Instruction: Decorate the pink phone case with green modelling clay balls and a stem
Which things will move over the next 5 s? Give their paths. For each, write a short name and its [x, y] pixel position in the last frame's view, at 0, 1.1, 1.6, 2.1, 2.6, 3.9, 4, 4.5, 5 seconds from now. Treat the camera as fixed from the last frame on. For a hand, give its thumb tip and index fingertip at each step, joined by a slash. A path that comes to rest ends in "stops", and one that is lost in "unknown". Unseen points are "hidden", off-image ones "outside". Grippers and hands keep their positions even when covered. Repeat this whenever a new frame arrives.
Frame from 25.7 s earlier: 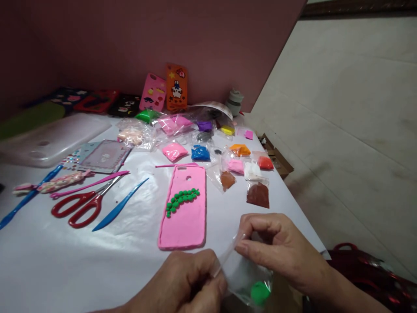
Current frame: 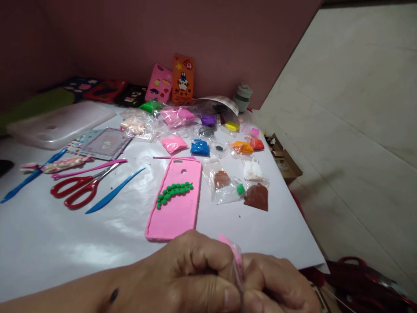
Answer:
small clear bag of pink clay: [233, 256] [234, 254] [231, 248] [223, 248] [235, 250] [234, 250] [233, 250] [233, 251] [238, 251]
left hand: [268, 306]/outside [261, 280]/[226, 290] [250, 278]/[220, 304] [229, 254]/[206, 273] [212, 239]/[202, 255] [222, 236]/[227, 257] [220, 236]/[226, 255] [218, 235]/[230, 242] [207, 234]/[215, 260]

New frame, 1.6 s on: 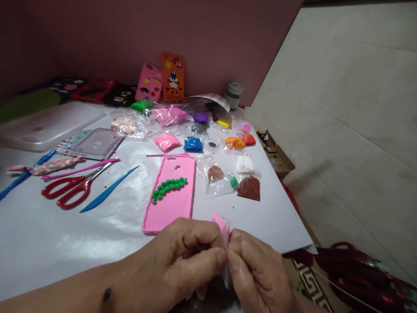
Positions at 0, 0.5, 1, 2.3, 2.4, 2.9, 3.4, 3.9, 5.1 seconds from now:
left hand: [239, 256]/[214, 282] [220, 238]/[200, 257] [205, 226]/[196, 241] [215, 224]/[220, 242] [213, 224]/[219, 240] [211, 223]/[223, 229] [201, 224]/[209, 247] [200, 234]/[210, 257] [207, 219]/[218, 236]
right hand: [232, 254]/[231, 282] [226, 257]/[234, 229] [233, 240]/[218, 219] [223, 232]/[210, 229] [222, 232]/[211, 231] [224, 223]/[214, 238] [227, 217]/[230, 221] [226, 220]/[226, 212] [222, 221]/[224, 223]

